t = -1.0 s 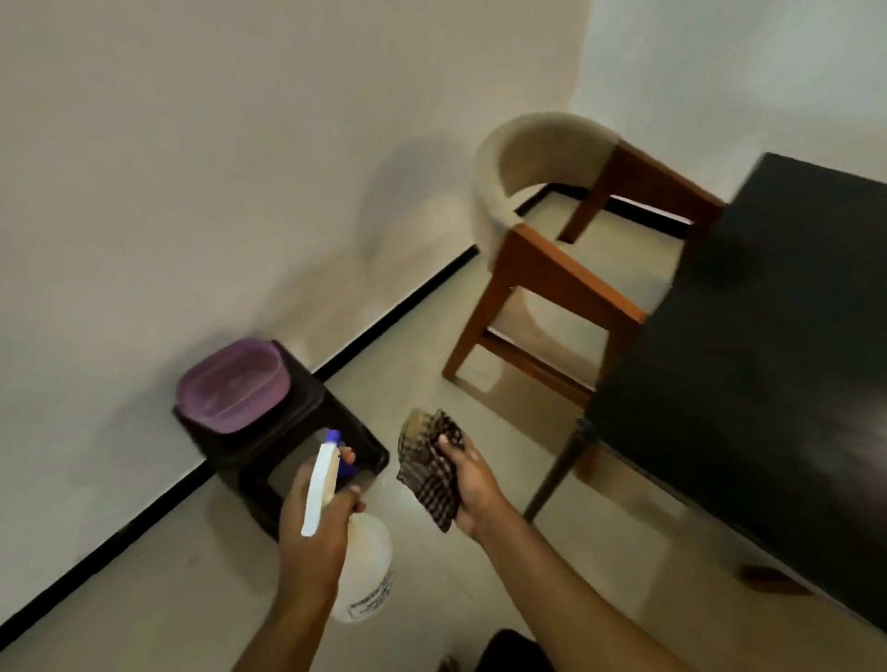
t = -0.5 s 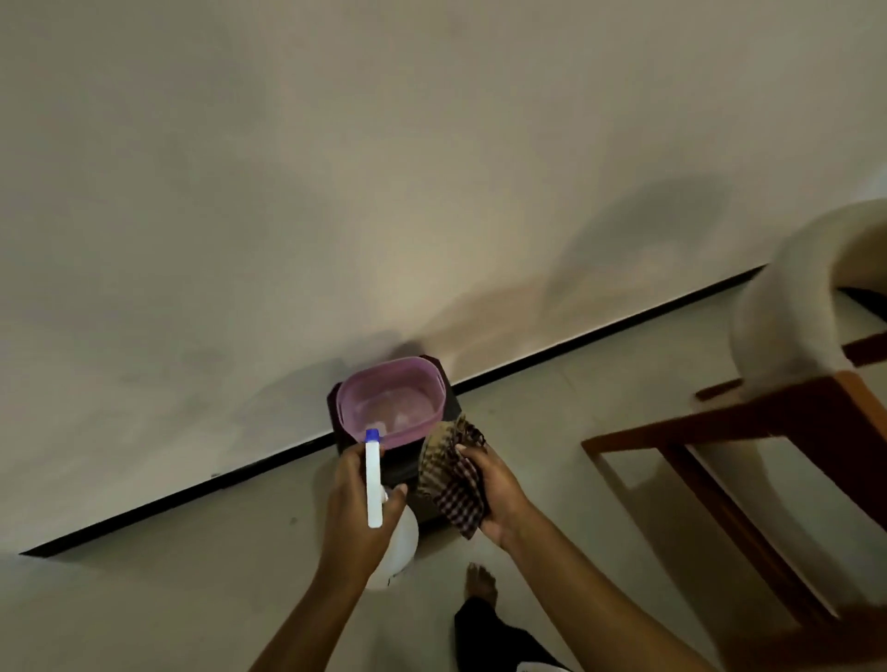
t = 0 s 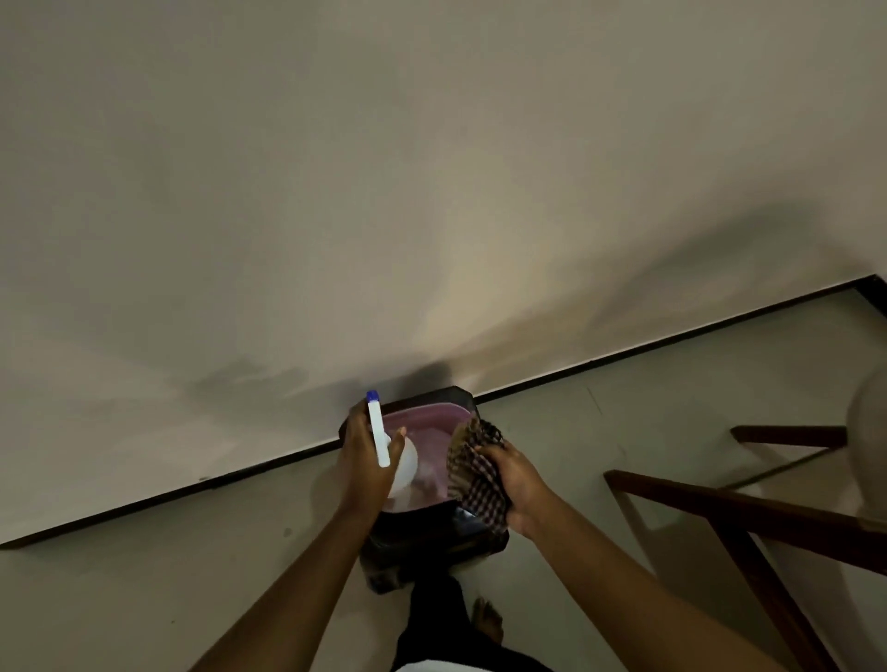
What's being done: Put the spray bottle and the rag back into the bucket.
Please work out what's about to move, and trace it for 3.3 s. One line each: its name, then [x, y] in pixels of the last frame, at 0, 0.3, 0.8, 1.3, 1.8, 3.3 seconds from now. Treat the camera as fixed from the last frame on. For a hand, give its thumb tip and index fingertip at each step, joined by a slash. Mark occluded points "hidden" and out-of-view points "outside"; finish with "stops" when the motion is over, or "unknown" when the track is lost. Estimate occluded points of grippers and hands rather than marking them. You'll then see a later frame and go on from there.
white spray bottle with blue nozzle: [394, 457] [390, 443] [381, 431] stops
dark checkered rag: [477, 472] [465, 457] [458, 423] [447, 422] [452, 453] [434, 453]
left hand: [405, 433]/[375, 408] [408, 442]/[376, 415] [382, 447]/[372, 415] [447, 406]/[451, 405] [424, 444]/[418, 442] [366, 473]/[371, 465]
right hand: [476, 450]/[467, 442] [463, 438]/[456, 430] [451, 417]/[450, 397] [464, 393]/[462, 411] [471, 429]/[469, 417] [444, 458]/[446, 454]

